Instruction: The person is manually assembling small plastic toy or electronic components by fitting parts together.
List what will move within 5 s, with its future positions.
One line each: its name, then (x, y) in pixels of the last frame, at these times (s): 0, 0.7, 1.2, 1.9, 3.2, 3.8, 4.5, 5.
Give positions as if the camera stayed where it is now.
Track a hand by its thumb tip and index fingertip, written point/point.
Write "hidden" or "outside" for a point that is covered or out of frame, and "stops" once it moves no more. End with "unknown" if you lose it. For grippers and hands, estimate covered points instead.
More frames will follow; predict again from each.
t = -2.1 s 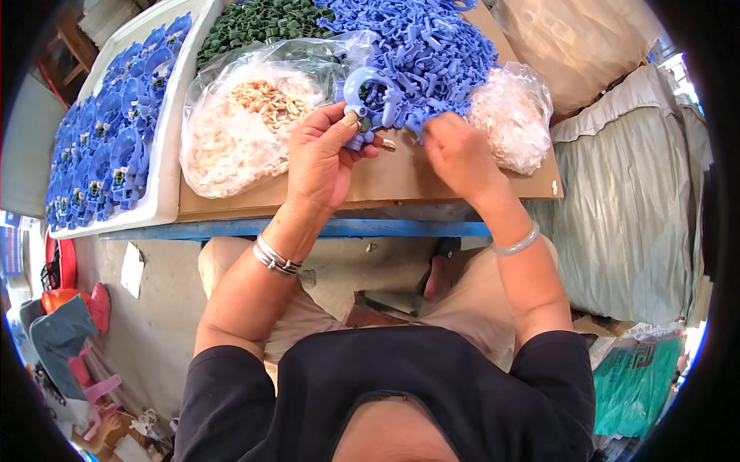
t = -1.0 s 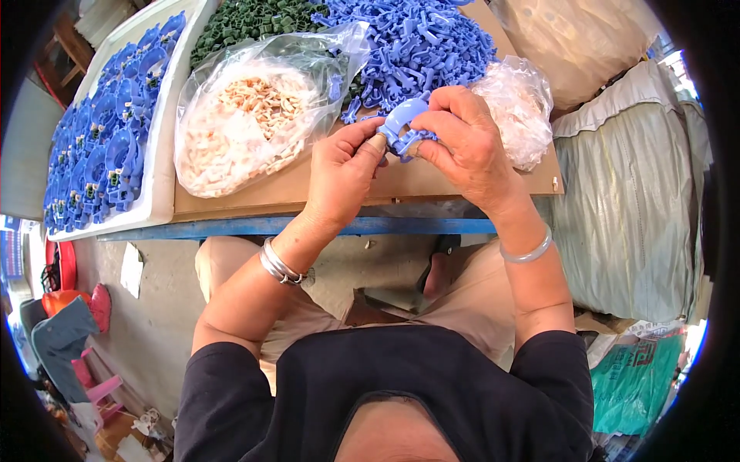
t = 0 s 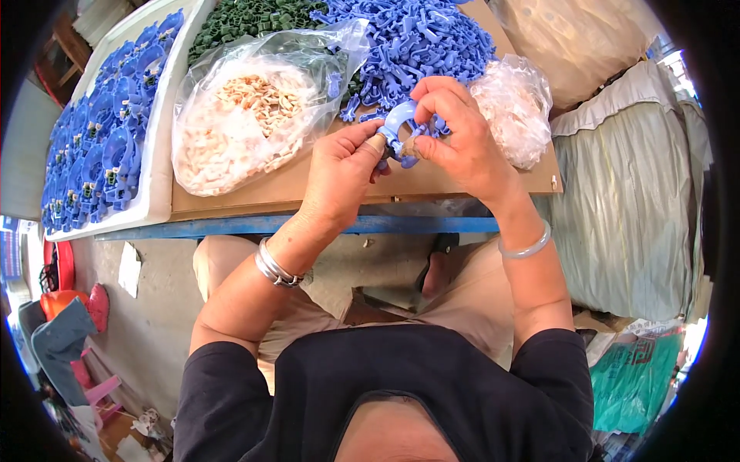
blue ring-shaped plastic housing: (400, 129) (390, 145) (394, 156) (393, 150) (389, 106) (364, 95) (367, 100) (402, 110)
small blue plastic lever: (430, 127) (418, 123) (416, 135) (412, 132) (410, 117) (415, 153) (416, 165) (416, 165)
left hand: (383, 137)/(392, 126) (374, 134)/(394, 136) (379, 130)/(392, 147) (380, 133)/(392, 140) (366, 124)/(374, 112) (336, 108)/(351, 93) (342, 113)/(354, 94) (382, 143)/(398, 117)
right hand: (419, 138)/(427, 121) (406, 128)/(406, 114) (408, 139)/(403, 135) (399, 141)/(403, 141) (412, 128)/(407, 110) (417, 157)/(412, 148) (424, 127)/(420, 110) (425, 114)/(405, 109)

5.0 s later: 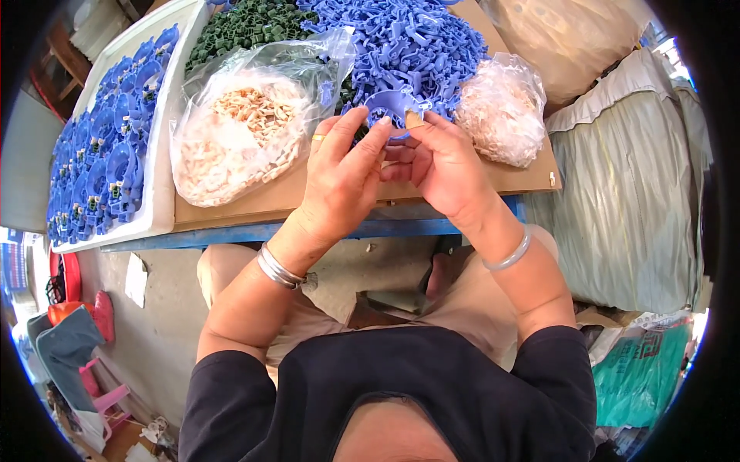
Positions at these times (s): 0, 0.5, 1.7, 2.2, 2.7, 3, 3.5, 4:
blue ring-shaped plastic housing: (391, 115) (380, 118) (394, 121) (396, 122) (385, 127) (362, 106) (355, 99) (341, 96)
small white plastic peg: hidden (359, 126) (372, 128) (378, 136) (422, 135) (452, 136) (543, 186) hidden
small white plastic peg: hidden (378, 141) hidden hidden (376, 151) (434, 124) (531, 177) (526, 205)
left hand: (374, 149)/(386, 122) (345, 122)/(366, 109) (365, 137)/(378, 117) (361, 135)/(371, 119) (360, 132)/(371, 122) (329, 114)/(347, 102) (315, 109)/(338, 98) (306, 109)/(329, 99)
right hand: (413, 118)/(394, 114) (406, 117)/(393, 113) (393, 147)/(390, 138) (395, 153)/(387, 142) (397, 159)/(392, 159) (448, 126)/(442, 127) (538, 173)/(535, 173) (528, 206)/(530, 204)

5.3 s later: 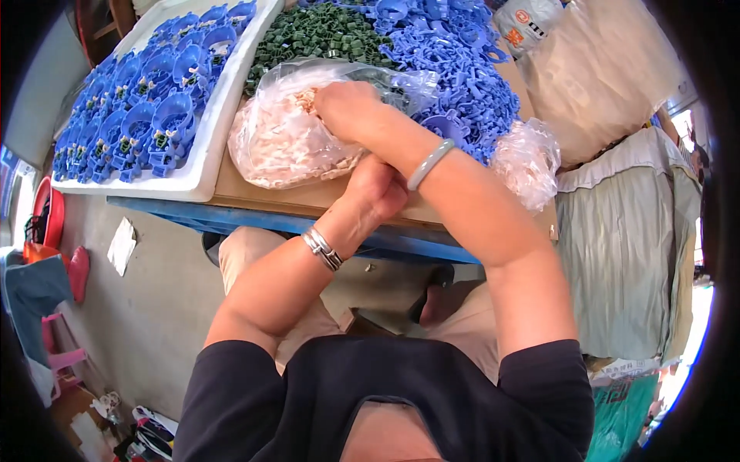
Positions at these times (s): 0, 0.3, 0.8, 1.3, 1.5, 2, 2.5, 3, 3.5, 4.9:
blue ring-shaped plastic housing: (437, 132) (439, 128) (448, 159) (449, 169) (457, 173) (461, 181) (470, 185) stops
small white plastic peg: hidden hidden (489, 175) (474, 195) (469, 195) (461, 197) stops
left hand: (404, 137)/(419, 139) (396, 137)/(411, 134) (421, 158)/(437, 149) (421, 174)/(439, 171) (428, 179)/(444, 170) (433, 188)/(445, 179) (442, 193)/(448, 184) (446, 197)/(451, 187) stops
right hand: (336, 118)/(326, 116) (335, 107)/(328, 104) (500, 177)/(494, 164) (487, 205)/(483, 193) (484, 208)/(480, 199) (475, 208)/(478, 199) (471, 210)/(467, 203) (470, 206)/(475, 191) (473, 207)/(472, 194) (478, 215)/(475, 201)

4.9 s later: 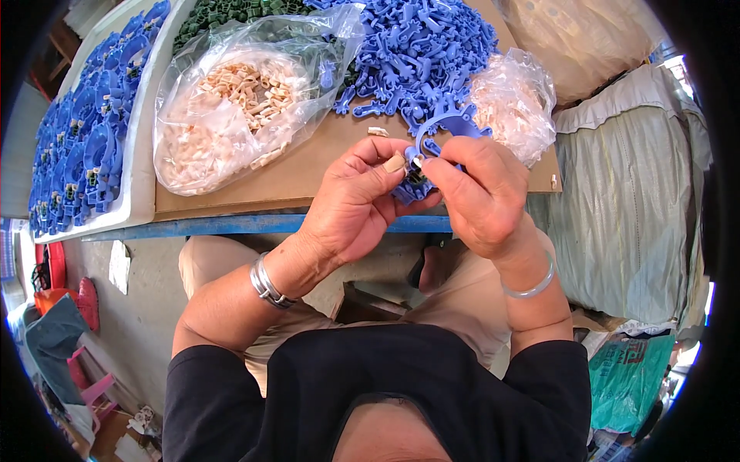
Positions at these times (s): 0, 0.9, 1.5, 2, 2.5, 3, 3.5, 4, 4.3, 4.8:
blue ring-shaped plastic housing: (435, 142) (429, 142) (423, 135) (432, 131) (434, 133) (425, 127) (411, 120) (403, 113) stops
small white plastic peg: (417, 163) (416, 161) (405, 147) (406, 145) (407, 142) (408, 140) (390, 126) (380, 119) stops
left hand: (399, 157)/(412, 144) (398, 147)/(410, 140) (387, 141)/(405, 132) (398, 153)/(404, 128) (410, 167)/(413, 129) (389, 141)/(410, 121) (377, 125)/(406, 120) (365, 120)/(388, 117) unknown
right hand: (447, 179)/(436, 163) (443, 176)/(437, 163) (444, 162)/(442, 152) (433, 163)/(433, 159) (429, 160)/(428, 161) (450, 139)/(447, 127) (464, 124)/(459, 109) (541, 85)/(540, 76) (521, 104)/(513, 99) (533, 96)/(530, 89)

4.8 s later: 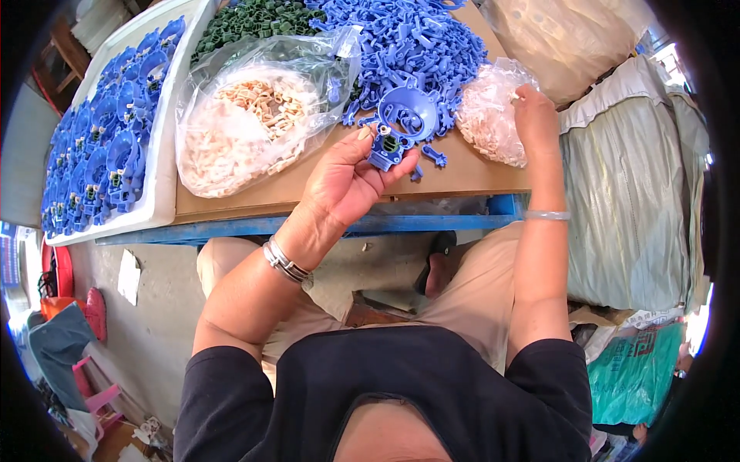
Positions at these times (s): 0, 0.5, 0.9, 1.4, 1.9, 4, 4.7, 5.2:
blue ring-shaped plastic housing: (401, 124) (402, 124) (405, 125) (409, 125) (409, 122) (414, 118) (404, 113) (418, 121)
small white plastic peg: (384, 131) (384, 132) (389, 133) (397, 139) (395, 136) (403, 140) (386, 133) (400, 144)
small white plastic peg: hidden (430, 140) (416, 146) stops
left hand: (369, 131)/(388, 124) (371, 136)/(391, 124) (374, 138)/(391, 124) (384, 140)/(392, 123) (380, 138)/(393, 120) (388, 141)/(392, 113) (375, 137)/(384, 109) (382, 142)/(388, 112)
right hand: (522, 101)/(519, 95) (447, 141)/(436, 127) (438, 150)/(433, 139) (435, 159)/(428, 149) (447, 149)/(439, 137) (428, 148)/(429, 143) (432, 166)/(432, 150) (434, 165)/(431, 147)

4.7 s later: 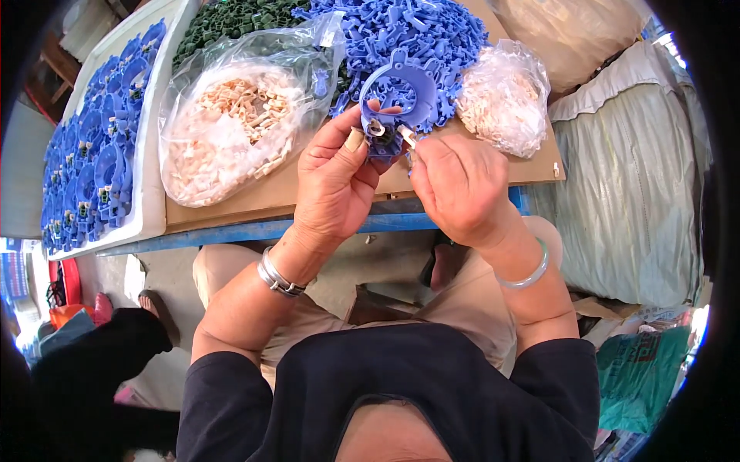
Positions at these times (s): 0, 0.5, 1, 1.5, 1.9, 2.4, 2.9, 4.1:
blue ring-shaped plastic housing: (394, 105) (410, 113) (411, 112) (413, 113) (418, 118) (402, 106) stops
small white plastic peg: (376, 128) (391, 140) (391, 139) (394, 141) (389, 138) (382, 135) hidden hidden
left hand: (363, 134)/(372, 101) (371, 139)/(377, 105) (370, 144)/(376, 106) (379, 144)/(381, 107) (386, 156)/(388, 110) (372, 143)/(379, 106) (377, 154)/(374, 110) (387, 158)/(375, 105)
right hand: (429, 162)/(427, 145) (431, 161)/(427, 142) (427, 156)/(420, 139) (429, 151)/(427, 141) (433, 147)/(427, 136) (424, 150)/(424, 137) (426, 141)/(424, 130) (419, 136)/(421, 132)

